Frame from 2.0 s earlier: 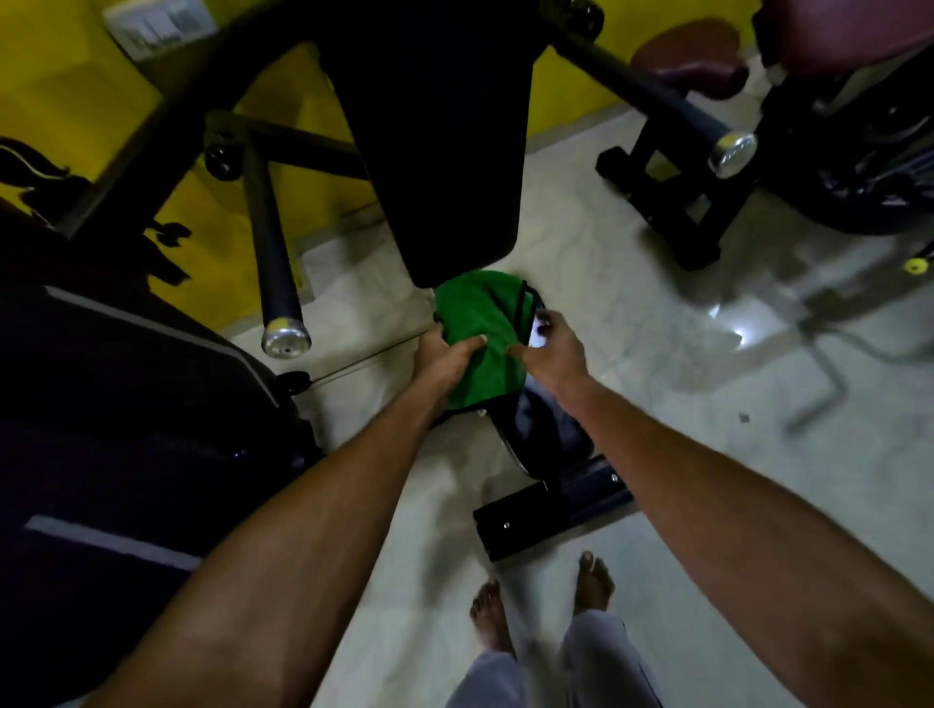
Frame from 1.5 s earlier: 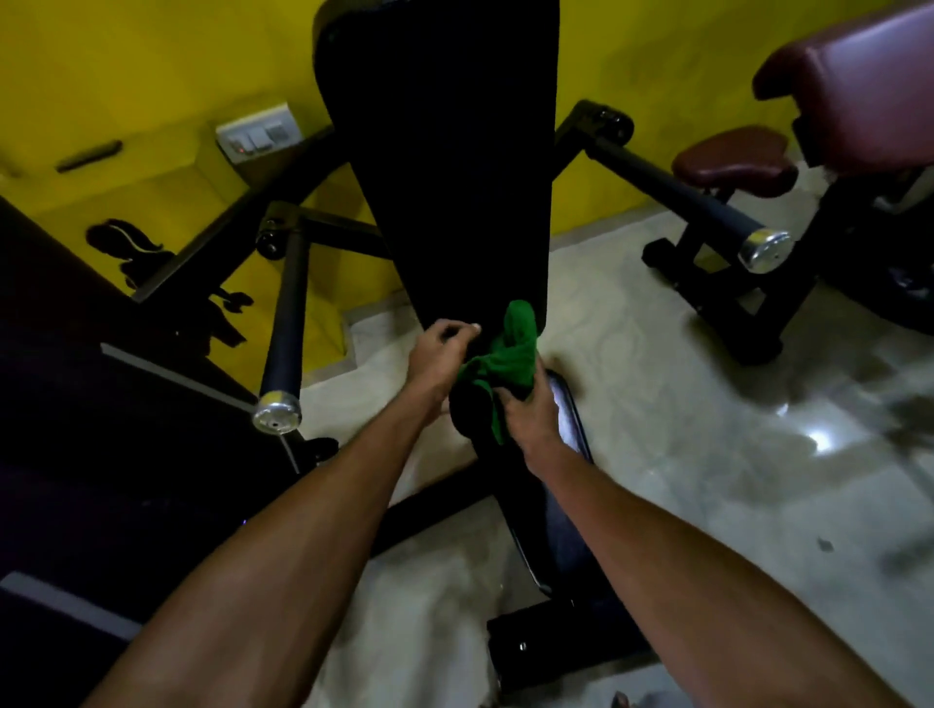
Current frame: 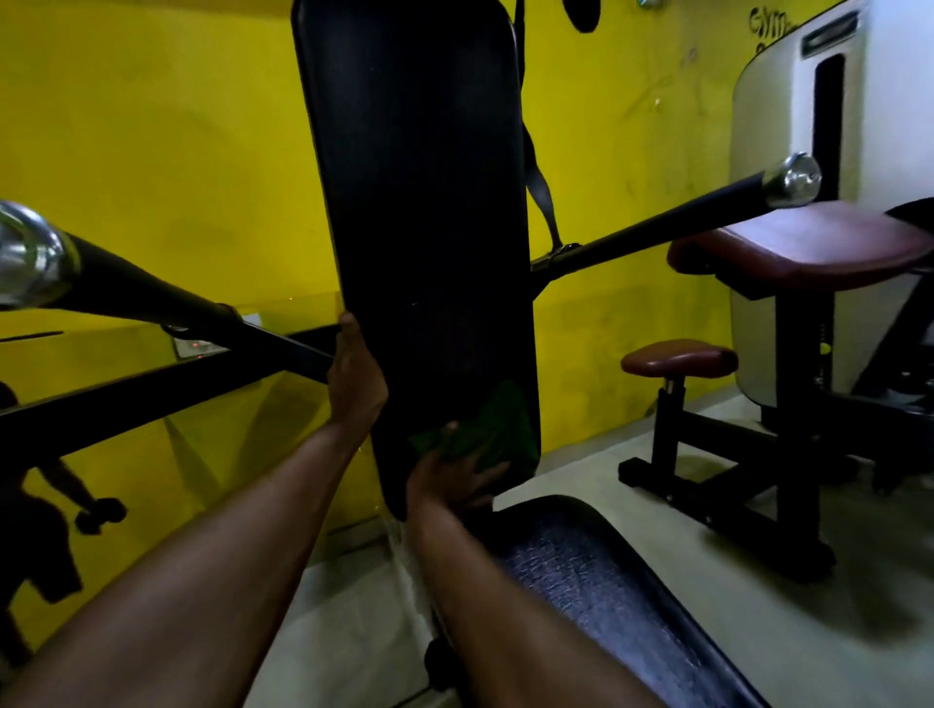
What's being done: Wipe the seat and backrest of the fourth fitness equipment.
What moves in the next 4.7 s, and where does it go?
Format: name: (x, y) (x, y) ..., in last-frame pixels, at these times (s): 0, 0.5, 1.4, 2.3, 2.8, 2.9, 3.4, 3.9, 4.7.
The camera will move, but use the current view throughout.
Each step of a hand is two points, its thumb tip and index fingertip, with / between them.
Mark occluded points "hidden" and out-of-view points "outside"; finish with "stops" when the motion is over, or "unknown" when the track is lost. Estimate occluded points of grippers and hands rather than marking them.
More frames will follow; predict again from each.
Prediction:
green cleaning cloth: (482, 435) (428, 418) (484, 317) (487, 268) (488, 233) (403, 239) (387, 204) (423, 116) (327, 21)
left hand: (346, 318)/(350, 321) (345, 315)/(360, 323) (354, 311)/(397, 328) (347, 262)/(391, 268) (353, 275)/(377, 278) (361, 281)/(393, 291) (312, 148)/(367, 183) (310, 154)/(336, 189) (310, 171)/(329, 186)
right hand: (462, 418)/(501, 435) (382, 435)/(427, 417) (437, 330)/(477, 310) (452, 286)/(496, 258) (452, 262)/(490, 223) (399, 287)/(402, 215) (396, 261)/(387, 186) (430, 160)/(443, 89) (355, 80)/(346, 1)

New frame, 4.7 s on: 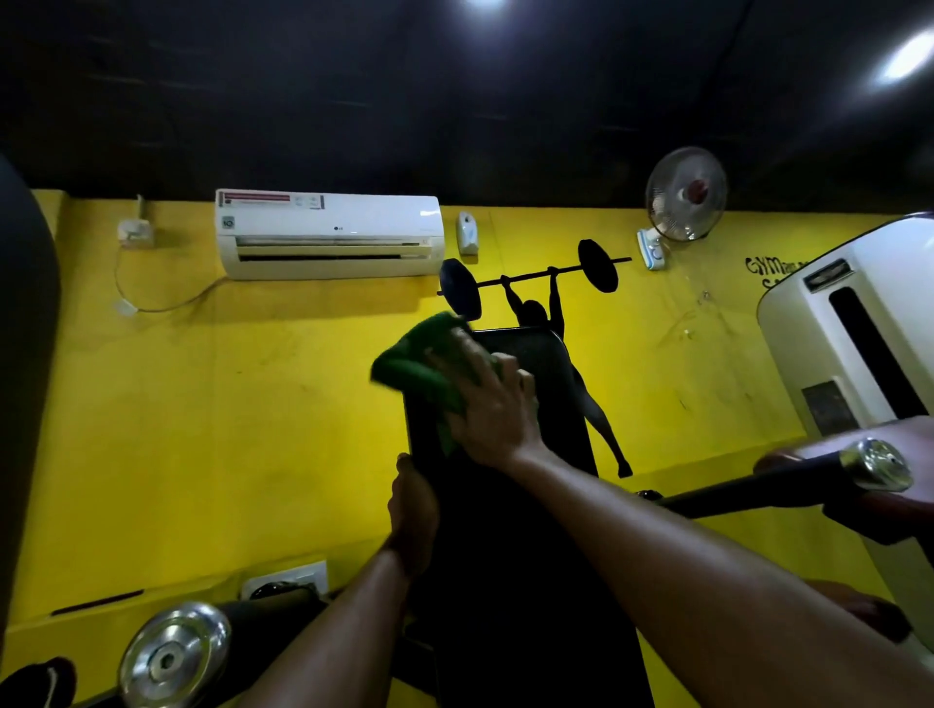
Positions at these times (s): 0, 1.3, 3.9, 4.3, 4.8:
green cleaning cloth: (426, 365) (410, 352) outside (435, 685) (409, 542)
left hand: (402, 461)/(415, 467) (387, 404)/(394, 429) (427, 621)/(474, 629) (367, 676)/(430, 662) (371, 568)/(428, 562)
right hand: (444, 400)/(439, 350) (398, 365)/(411, 334) outside outside/(430, 668) (426, 564)/(420, 527)

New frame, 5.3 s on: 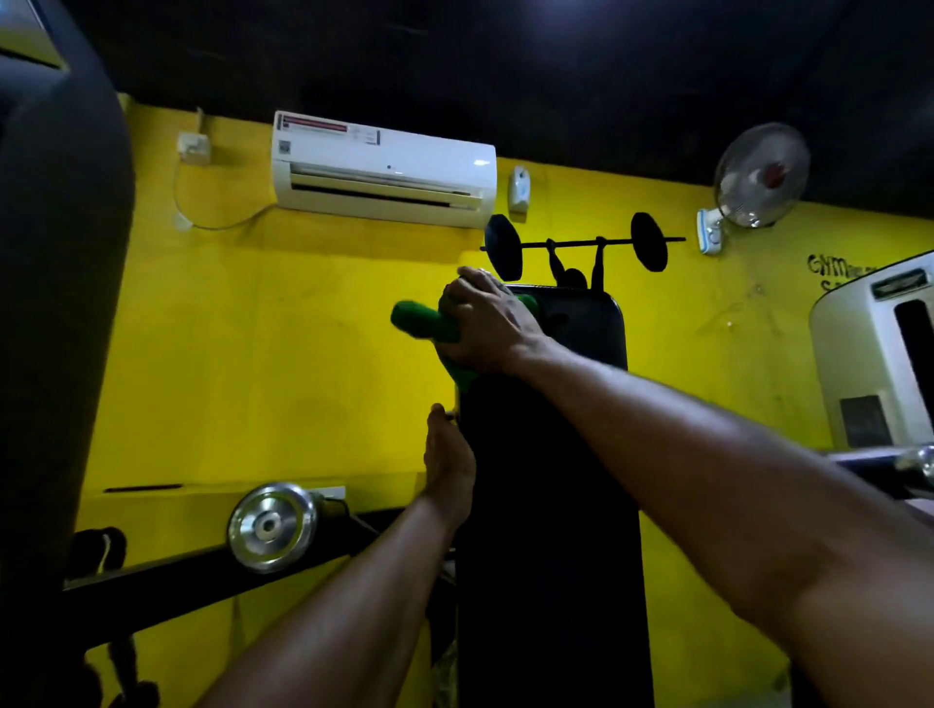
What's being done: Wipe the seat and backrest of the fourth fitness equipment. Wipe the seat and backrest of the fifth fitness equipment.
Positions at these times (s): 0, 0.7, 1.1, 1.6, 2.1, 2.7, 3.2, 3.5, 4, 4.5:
green cleaning cloth: (445, 326) (489, 292) (477, 277) (436, 297) (497, 291) (532, 282) (632, 387) (619, 455) (776, 298) outside
left hand: (443, 403)/(472, 418) (446, 408)/(456, 412) (442, 405)/(450, 414) (441, 411)/(449, 423) (451, 370)/(470, 415) (481, 287)/(475, 316) (474, 287)/(477, 315) (469, 282)/(457, 316) (722, 236)/(663, 332) outside
right hand: (434, 342)/(448, 317) (464, 309)/(494, 281) (449, 283)/(479, 277) (416, 302)/(450, 291) (492, 306)/(508, 281) (516, 281)/(537, 289) (621, 364)/(629, 415) (620, 421)/(623, 476) (800, 264)/(750, 288) outside

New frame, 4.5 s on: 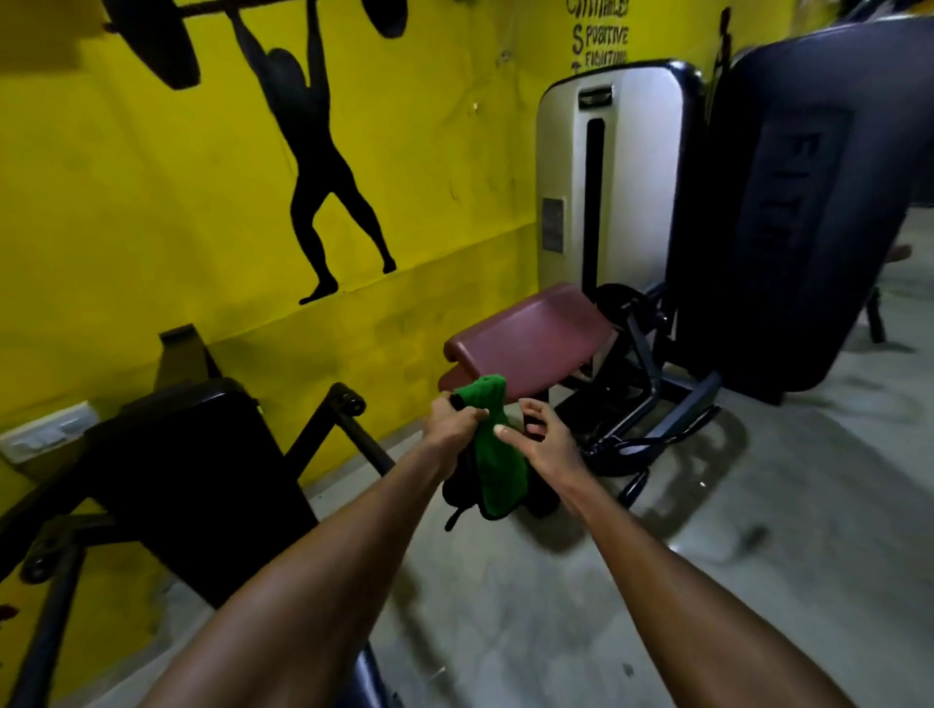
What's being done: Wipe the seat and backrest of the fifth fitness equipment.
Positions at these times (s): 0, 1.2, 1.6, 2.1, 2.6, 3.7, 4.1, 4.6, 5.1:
green cleaning cloth: (489, 445) (525, 354) (498, 347) (513, 363) (535, 367) (554, 352) (554, 350) (558, 338) (581, 332)
left hand: (488, 413)/(476, 402) (477, 349)/(477, 359) (447, 332)/(458, 349) (442, 343)/(440, 352) (473, 319)/(464, 330) (479, 316)/(465, 327) (502, 305)/(489, 309) (504, 305)/(490, 312) (523, 297)/(510, 303)
right hand: (496, 432)/(518, 403) (518, 354)/(536, 347) (478, 348)/(487, 335) (496, 360)/(507, 355) (522, 353)/(535, 362) (543, 336)/(558, 344) (541, 340)/(554, 343) (544, 330)/(555, 333) (570, 321)/(581, 327)

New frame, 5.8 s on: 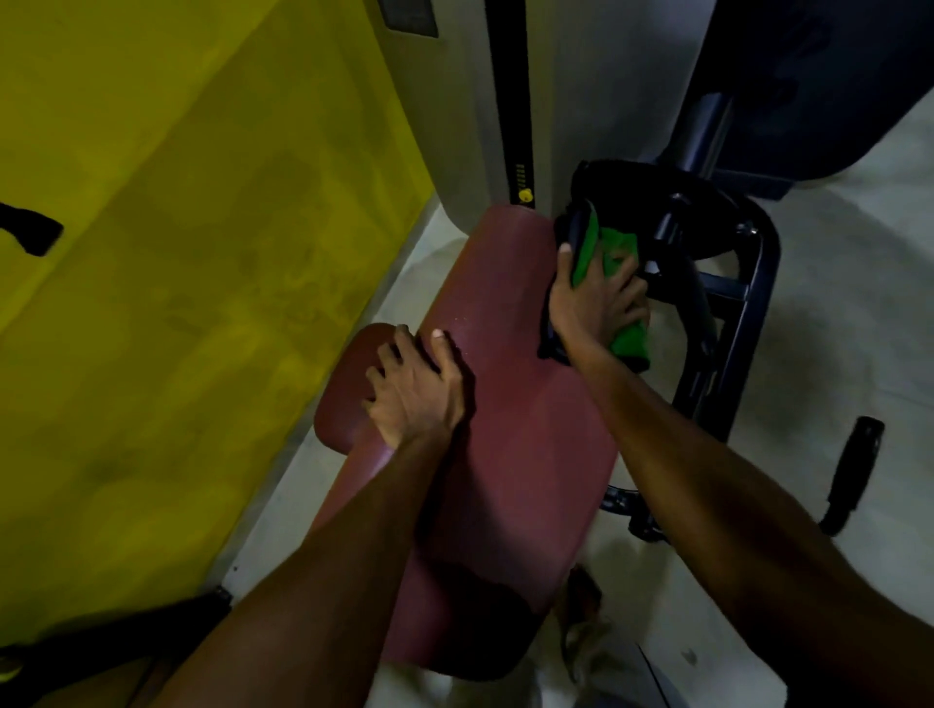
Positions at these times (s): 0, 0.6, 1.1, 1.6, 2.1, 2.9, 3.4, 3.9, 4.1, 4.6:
green cleaning cloth: (598, 280) (507, 279) (460, 336) (426, 391) (411, 424) (412, 489) (413, 613) (360, 595) (308, 547) (353, 437)
left hand: (435, 333)/(397, 329) (427, 333)/(400, 328) (358, 403)/(361, 396) (332, 461)/(348, 465) (314, 499)/(330, 509) (282, 579)/(334, 541) (307, 614)/(343, 581) (310, 624)/(339, 585) (278, 614)/(331, 581) (276, 538)/(325, 528)
right hand: (569, 250)/(594, 248) (462, 282)/(479, 245) (414, 339)/(441, 331) (374, 411)/(384, 367) (369, 435)/(387, 379) (365, 509)/(396, 448) (386, 665)/(375, 603) (343, 654)/(310, 603) (265, 601)/(289, 548) (304, 476)/(349, 440)

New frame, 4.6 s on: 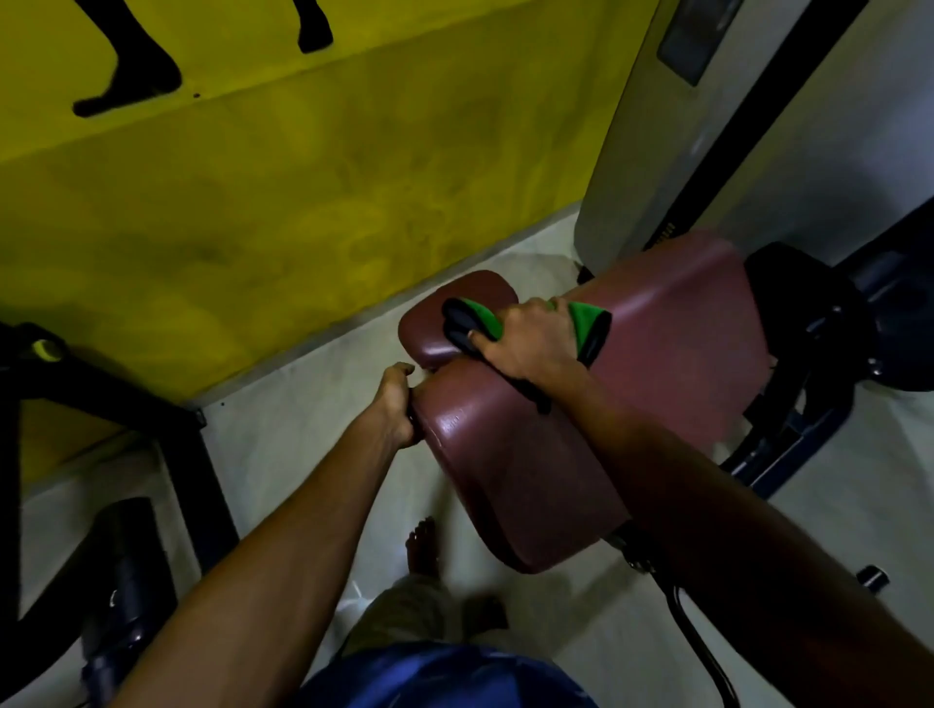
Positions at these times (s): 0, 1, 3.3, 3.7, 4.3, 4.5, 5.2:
green cleaning cloth: (522, 327) (662, 263) hidden hidden (635, 254) (670, 247) (748, 248)
left hand: (415, 366)/(448, 384) (502, 317)/(507, 337) unknown
right hand: (473, 332)/(510, 329) (641, 263)/(641, 245) unknown

